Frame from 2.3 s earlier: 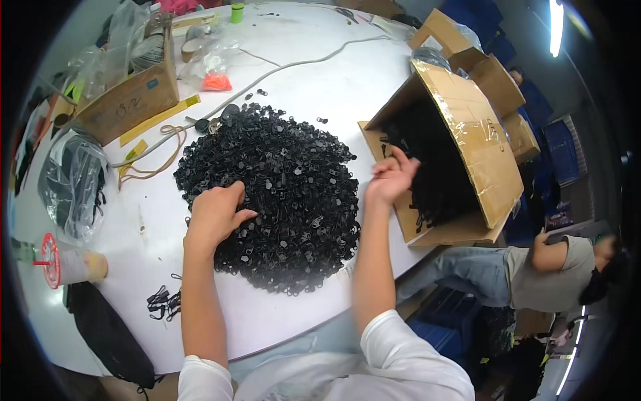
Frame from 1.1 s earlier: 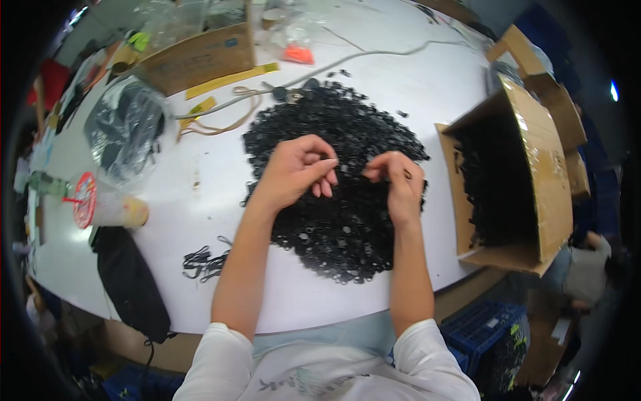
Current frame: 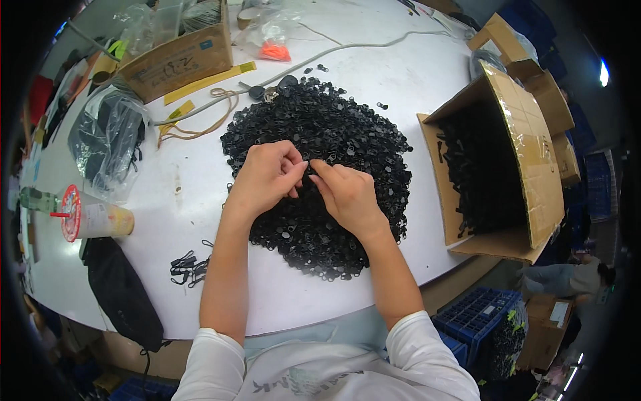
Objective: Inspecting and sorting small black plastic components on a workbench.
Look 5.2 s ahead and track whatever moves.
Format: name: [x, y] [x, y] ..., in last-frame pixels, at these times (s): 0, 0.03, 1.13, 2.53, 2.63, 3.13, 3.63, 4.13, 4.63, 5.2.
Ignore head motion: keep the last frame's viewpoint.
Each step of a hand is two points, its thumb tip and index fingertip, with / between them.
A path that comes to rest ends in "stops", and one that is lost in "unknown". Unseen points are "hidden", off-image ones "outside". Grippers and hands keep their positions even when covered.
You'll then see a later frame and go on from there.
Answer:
black cord zipper pull: [309, 168] [309, 169] hidden [318, 176] [320, 174] [313, 177] [354, 178] [332, 187] hidden hidden
left hand: [304, 165]/[297, 171] [305, 165]/[297, 172] [312, 169]/[303, 175] [302, 167]/[308, 159] [304, 174]/[312, 164] [307, 176]/[316, 166] [357, 186]/[352, 176] [331, 181]/[315, 183] [276, 150]/[289, 158] outside/[362, 374]
right hand: [314, 176]/[318, 168] [313, 177]/[317, 168] [316, 182]/[318, 178] [312, 182]/[318, 176] [315, 179]/[321, 176] [312, 182]/[320, 181] [338, 180]/[341, 177] [330, 191]/[339, 194] [475, 191]/[463, 180] [210, 276]/[200, 255]

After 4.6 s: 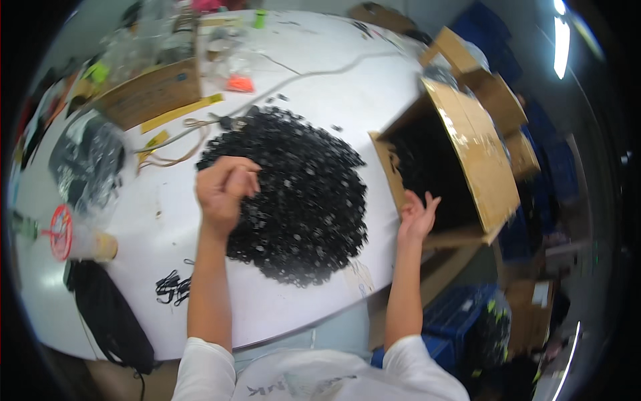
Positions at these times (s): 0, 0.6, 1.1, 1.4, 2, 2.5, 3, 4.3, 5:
bunch of black cord zipper pulls: [173, 288] [172, 286] [209, 220] [322, 182] [352, 182] hidden hidden hidden hidden
left hand: [256, 170]/[266, 177] [387, 376]/[345, 341] [373, 332]/[340, 302] [334, 247]/[311, 236] [288, 215]/[277, 200] [283, 211]/[277, 204] [282, 203]/[278, 197] [289, 185]/[284, 198] [297, 187]/[303, 182]
right hand: [433, 196]/[421, 187] [195, 292]/[185, 272] [230, 205]/[231, 212] [320, 182]/[317, 174] [341, 162]/[332, 175] [328, 172]/[330, 188] [312, 181]/[318, 186] [286, 200]/[298, 200] [289, 202]/[298, 202]

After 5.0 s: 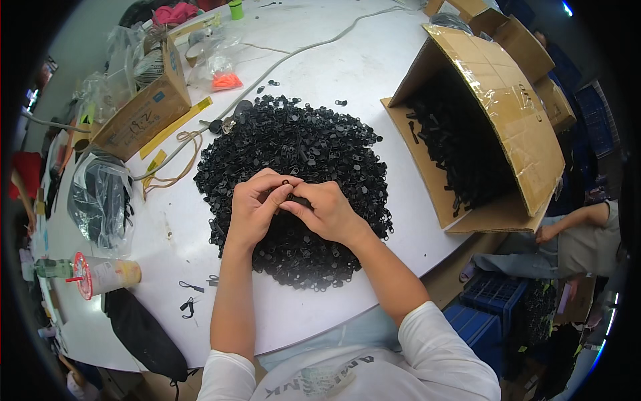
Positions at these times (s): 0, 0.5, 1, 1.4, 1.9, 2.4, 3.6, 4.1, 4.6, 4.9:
black cord zipper pull: [292, 195] [290, 198] [292, 195] [297, 201] [285, 207] hidden hidden hidden hidden hidden
left hand: [288, 186]/[296, 179] [275, 201]/[284, 187] [281, 186]/[280, 183] [290, 190]/[285, 186] [272, 197]/[263, 204] [287, 210]/[273, 199] [272, 204]/[271, 197] [283, 201]/[278, 195] [281, 203]/[277, 198] [269, 192]/[264, 189]
right hand: [283, 206]/[294, 202] [288, 202]/[295, 198] [289, 204]/[304, 202] [289, 204]/[299, 205] [285, 210]/[294, 209] [433, 145]/[418, 130] [308, 189]/[311, 191] [292, 199]/[292, 196] stops

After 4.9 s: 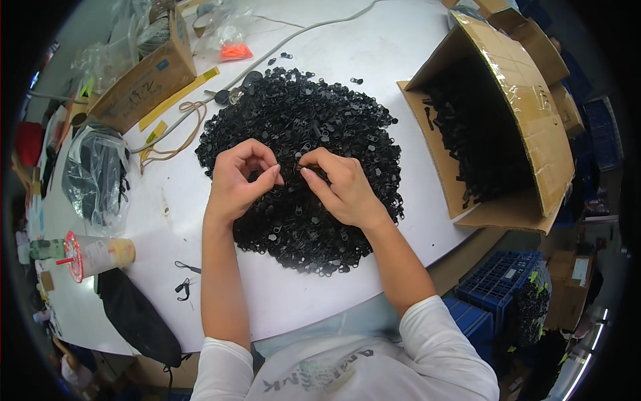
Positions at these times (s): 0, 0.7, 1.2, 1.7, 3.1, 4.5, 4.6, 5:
black cord zipper pull: [299, 167] [300, 177] [301, 184] [306, 185] [307, 171] [307, 167] stops
left hand: [279, 168]/[272, 164] [299, 168]/[291, 172] [286, 163]/[284, 178] [294, 180]/[289, 189] [300, 178]/[308, 158] [295, 162]/[290, 155] [294, 163]/[290, 156] [287, 164]/[289, 156]
right hand: [301, 172]/[303, 168] [304, 177]/[311, 182] [291, 186]/[304, 182] [295, 190]/[308, 184] [304, 178]/[311, 171] [304, 173]/[308, 170] stops

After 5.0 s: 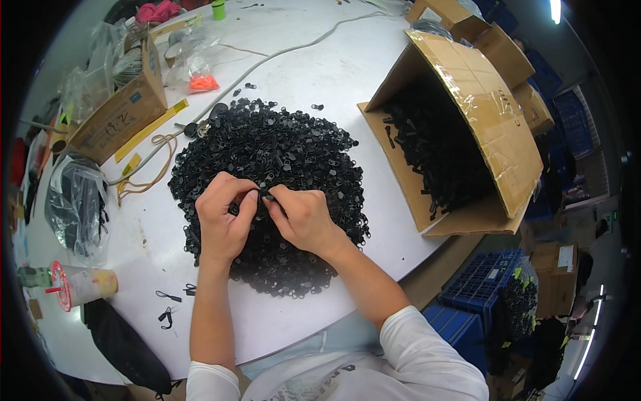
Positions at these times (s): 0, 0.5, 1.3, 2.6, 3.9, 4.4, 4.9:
black cord zipper pull: [267, 196] [278, 209] [265, 210] hidden hidden hidden hidden
black cord zipper pull: hidden hidden hidden hidden [263, 225] [268, 218] [272, 209]
left hand: [253, 194]/[253, 186] [271, 207]/[267, 202] [255, 203]/[244, 207] [243, 206]/[238, 205] [254, 230]/[253, 222] [262, 215]/[260, 212] [267, 202]/[263, 221]
right hand: [269, 200]/[274, 199] [269, 211]/[275, 207] [264, 213]/[276, 213] [313, 158]/[311, 184] [271, 229]/[265, 225] [270, 225]/[271, 222] [266, 217]/[276, 209]

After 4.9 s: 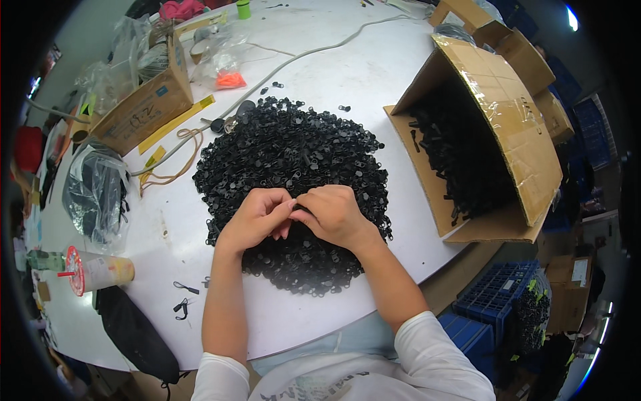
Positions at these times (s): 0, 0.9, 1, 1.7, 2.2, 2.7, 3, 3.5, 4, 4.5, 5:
black cord zipper pull: [298, 207] [305, 208] [303, 209] [306, 199] [325, 205] [296, 208] [296, 217] [428, 131] hidden hidden hidden
black cord zipper pull: hidden hidden hidden hidden hidden hidden hidden hidden [337, 175] [319, 181] [321, 178]
left hand: [294, 199]/[289, 218] [292, 189]/[297, 186] [292, 193]/[296, 188] [296, 206]/[301, 195] [318, 205]/[314, 200] [293, 201]/[283, 208] [273, 198]/[257, 207] [284, 207]/[272, 196] [279, 204]/[275, 201] [275, 193]/[271, 194] [269, 189]/[265, 191]
right hand: [292, 214]/[302, 206] [295, 210]/[301, 207] [294, 212]/[300, 208] [304, 204]/[309, 203] [306, 205]/[316, 203] [295, 211]/[306, 212] [294, 219]/[307, 219] [436, 154]/[442, 136] [330, 169]/[321, 156] [323, 178]/[313, 166] [323, 167]/[311, 165]

